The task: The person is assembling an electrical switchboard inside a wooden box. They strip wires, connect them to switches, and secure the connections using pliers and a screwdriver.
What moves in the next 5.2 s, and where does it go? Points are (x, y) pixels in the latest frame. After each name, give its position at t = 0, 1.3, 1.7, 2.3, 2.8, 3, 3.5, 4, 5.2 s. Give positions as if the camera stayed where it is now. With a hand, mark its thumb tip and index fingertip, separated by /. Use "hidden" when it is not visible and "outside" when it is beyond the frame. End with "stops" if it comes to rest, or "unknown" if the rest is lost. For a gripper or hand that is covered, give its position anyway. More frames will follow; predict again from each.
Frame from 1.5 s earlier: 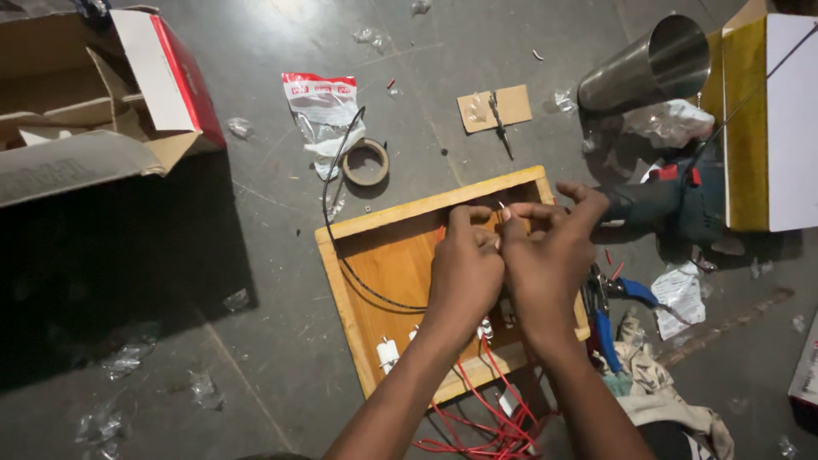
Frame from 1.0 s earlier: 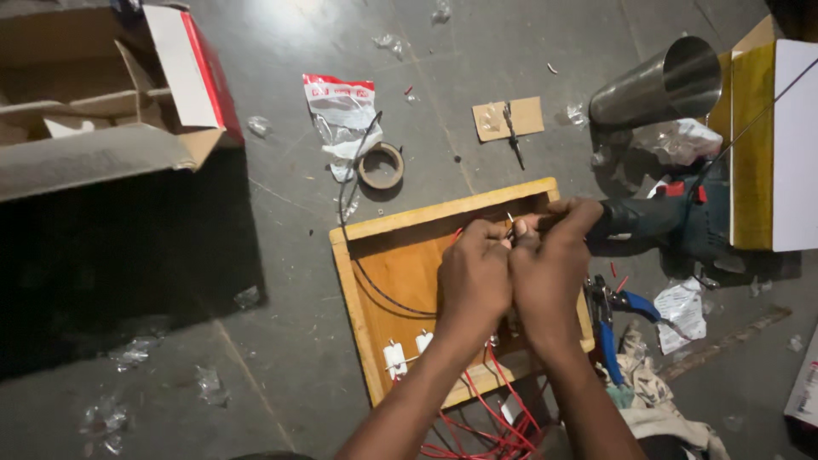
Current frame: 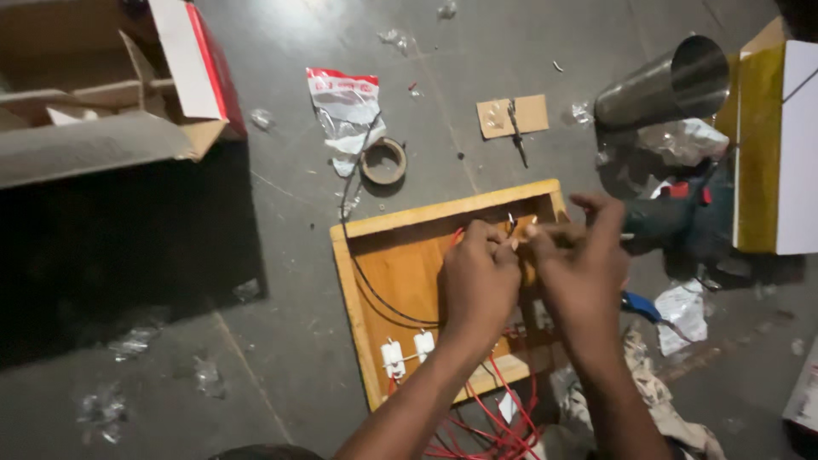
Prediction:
roll of black electrical tape: (383, 161) (383, 161) (383, 161) (383, 161) (410, 152) (434, 151) (542, 217) (503, 188) (477, 208)
long black wire: (366, 285) (337, 328) (338, 335) (336, 334) (357, 306) (343, 295) (345, 321) stops
short red wire: (459, 235) hidden hidden (468, 277) stops
left hand: (502, 244)/(497, 244) (503, 247)/(492, 252) (498, 246)/(490, 250) (505, 254)/(501, 250) (412, 185)/(413, 159) (443, 187)/(441, 161) (553, 253)/(549, 218) (527, 218)/(529, 202) (536, 202)/(483, 192)
right hand: (530, 229)/(571, 196) (528, 225)/(543, 213) (506, 226)/(515, 224) (507, 227)/(507, 238) (505, 224)/(513, 237) (524, 211)/(532, 216) (572, 192)/(596, 164) (615, 203)/(634, 198) (489, 287)/(487, 260)

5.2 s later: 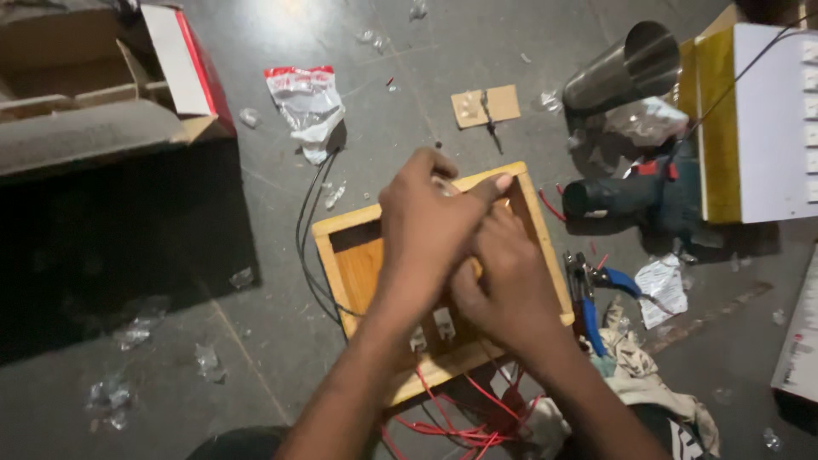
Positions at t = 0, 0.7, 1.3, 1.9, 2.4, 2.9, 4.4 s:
roll of black electrical tape: (442, 187) (377, 128) (375, 166) stops
long black wire: (326, 296) (327, 281) (327, 270) (349, 278) (350, 282) (351, 281) (339, 283)
short red wire: (431, 247) (431, 247) (455, 241) (475, 236) (475, 232) (486, 221) (483, 223)
strip of black tape: hidden hidden hidden (494, 232) (486, 234) (498, 222) (477, 235)
left hand: (497, 178)/(449, 172) (404, 124)/(372, 120) (461, 233)/(447, 228) (467, 217)/(470, 219) (466, 212)/(476, 222) (476, 225)/(485, 222) (463, 245)/(477, 215)
right hand: (457, 261)/(454, 236) (439, 286)/(434, 297) (490, 248)/(488, 234) (498, 218)/(496, 194) (495, 235)/(520, 224) (491, 233)/(527, 218) (460, 240)/(486, 214)

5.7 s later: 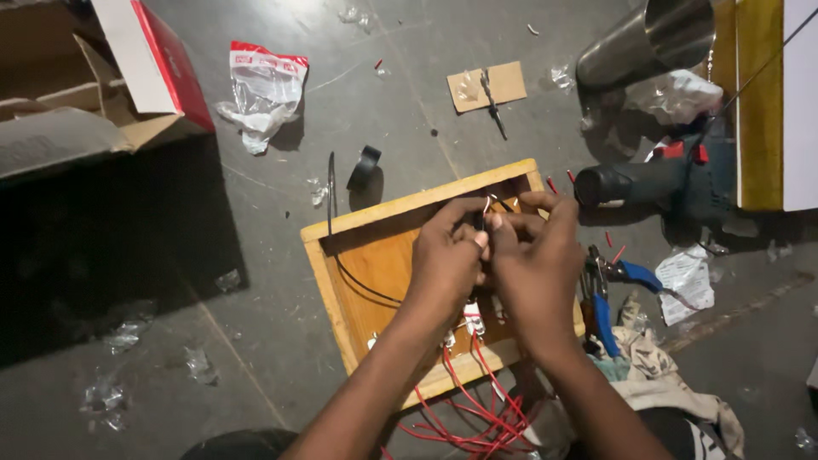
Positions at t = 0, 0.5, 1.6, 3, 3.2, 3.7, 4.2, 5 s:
long black wire: (357, 280) (359, 285) (337, 278) (353, 280) (353, 276) (339, 266) (328, 199) (326, 199)
left hand: (484, 236)/(489, 208) (485, 240)/(495, 213) (476, 237)/(479, 221) (483, 227)/(468, 244) (473, 232)/(463, 242) (479, 230)/(472, 227) (464, 219)/(447, 227) (473, 212)/(444, 229)
right hand: (502, 222)/(532, 200) (488, 224)/(532, 192) (486, 215)/(523, 193) (482, 224)/(505, 206) (483, 220)/(512, 199) (477, 214)/(514, 198) (466, 204)/(498, 187) (487, 199)/(503, 194)

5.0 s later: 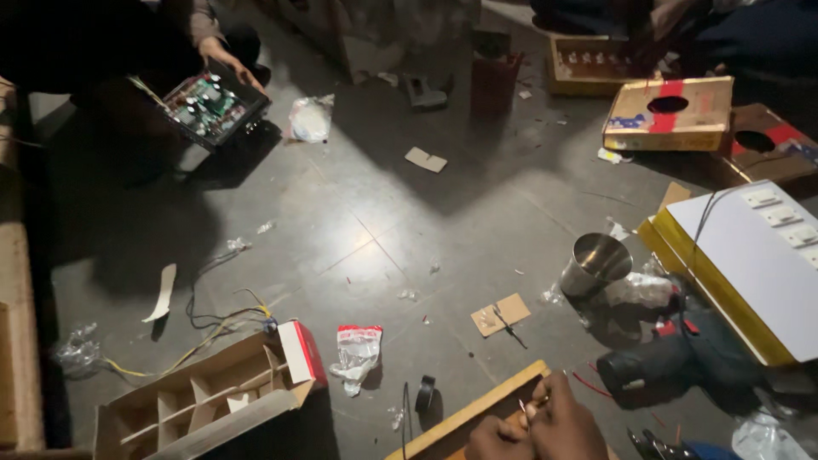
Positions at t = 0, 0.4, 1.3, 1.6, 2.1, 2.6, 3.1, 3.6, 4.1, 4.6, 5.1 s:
roll of black electrical tape: (424, 394) (424, 394) (424, 394) (424, 394) (424, 394) (424, 394) (424, 394) (450, 406) (482, 419) (514, 431) (547, 443)
long black wire: (405, 422) outside outside outside outside outside outside outside outside outside outside
short red wire: hidden (534, 413) (545, 425) (546, 437) (543, 440) (553, 454) (560, 450) (554, 438) (548, 426) (530, 433) (536, 426)
left hand: (527, 411)/(508, 433) (535, 422)/(531, 431) (529, 429)/(528, 425) (537, 452)/(522, 440) (536, 445)/(532, 452) outside outside (520, 434)/(542, 435) (533, 431)/(539, 424) (527, 428)/(534, 431) (526, 425)/(546, 435)
right hand: (529, 396)/(542, 389) (561, 393)/(560, 386) (541, 404)/(550, 414) (544, 403)/(548, 409) (555, 430)/(552, 392) (545, 432)/(555, 446) (537, 412)/(549, 431) (457, 415)/(444, 381) outside outside (556, 454)/(572, 455)

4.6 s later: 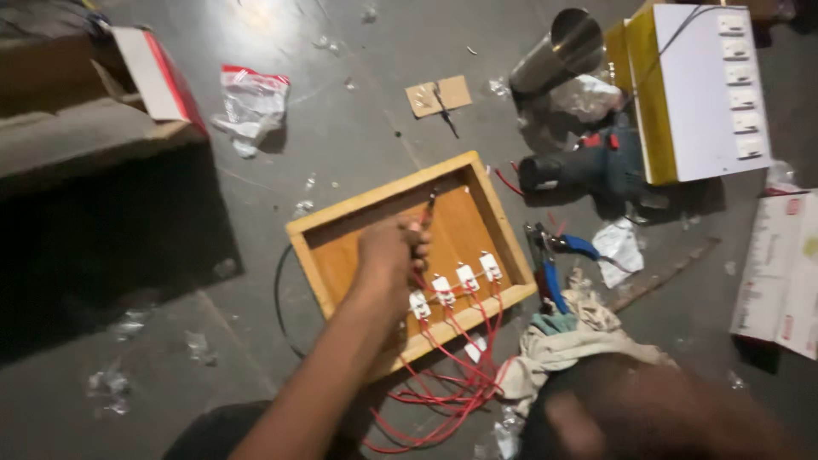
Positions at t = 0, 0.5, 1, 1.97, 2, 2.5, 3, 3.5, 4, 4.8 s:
roll of black electrical tape: (420, 219) (448, 234) (431, 214) (448, 234) (448, 233) (447, 241) (449, 234) (426, 207) (451, 218) hidden
long black wire: (280, 313) (287, 316) (278, 320) (266, 324) (268, 318) (272, 323) (273, 316) (278, 302) (276, 297) (296, 285)
short red wire: (424, 224) (437, 218) (441, 207) (439, 221) (439, 220) (445, 226) (438, 224) (446, 215) (453, 206) hidden
left hand: (422, 219)/(429, 222) (429, 215)/(445, 227) (434, 222)/(422, 210) (435, 240)/(421, 223) (433, 240)/(416, 223) (427, 250)/(437, 236) (435, 236)/(410, 207) (428, 230)/(410, 186) (435, 223)/(435, 213) (434, 184)/(430, 208)
right hand: (514, 279)/(507, 283) (450, 244)/(462, 247) (448, 230)/(452, 223) (456, 240)/(457, 238) (455, 238)/(454, 236) (458, 253)/(471, 242) (459, 237)/(452, 235) (452, 211)/(453, 186) (449, 232)/(457, 211) (414, 341)/(420, 331)

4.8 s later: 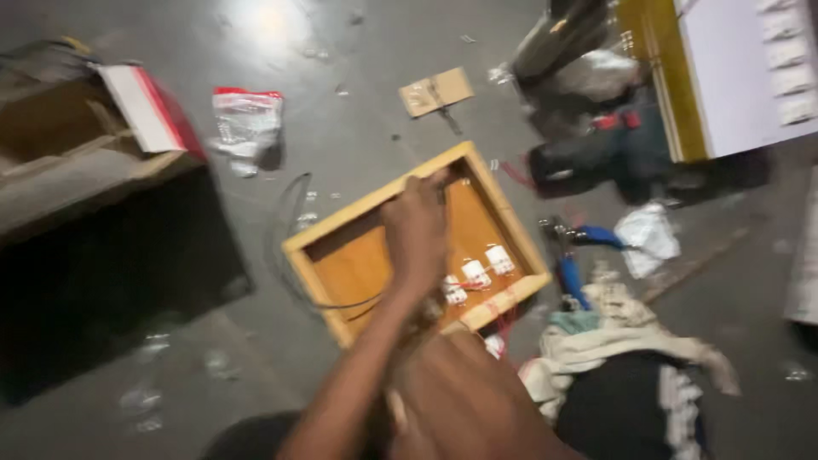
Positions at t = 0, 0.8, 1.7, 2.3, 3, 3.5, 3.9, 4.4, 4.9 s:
roll of black electrical tape: hidden hidden hidden (669, 354) (547, 265) (535, 262) (522, 261) (510, 253) (563, 268)
long black wire: (300, 294) (290, 321) (458, 312) (577, 305) (609, 319) (611, 309) (606, 306) (603, 295) (515, 251)
short red wire: hidden hidden (471, 243) (490, 243) (502, 234) (508, 229) (495, 223) (486, 234) (505, 245)
left hand: (439, 183)/(436, 208) (417, 227)/(402, 189) (452, 221)/(462, 197) (463, 226)/(463, 197) (488, 274)/(491, 226) (488, 256)/(489, 238) (456, 211)/(463, 188) (448, 202)/(454, 188) (448, 219)/(443, 195)
right hand: (413, 363)/(420, 352) (489, 283)/(470, 261) (586, 393)/(582, 364) (611, 318)/(626, 302) (515, 256)/(545, 236) (511, 257)/(524, 231) (505, 257)/(510, 232) (496, 246)/(497, 238) (536, 254)/(542, 244)

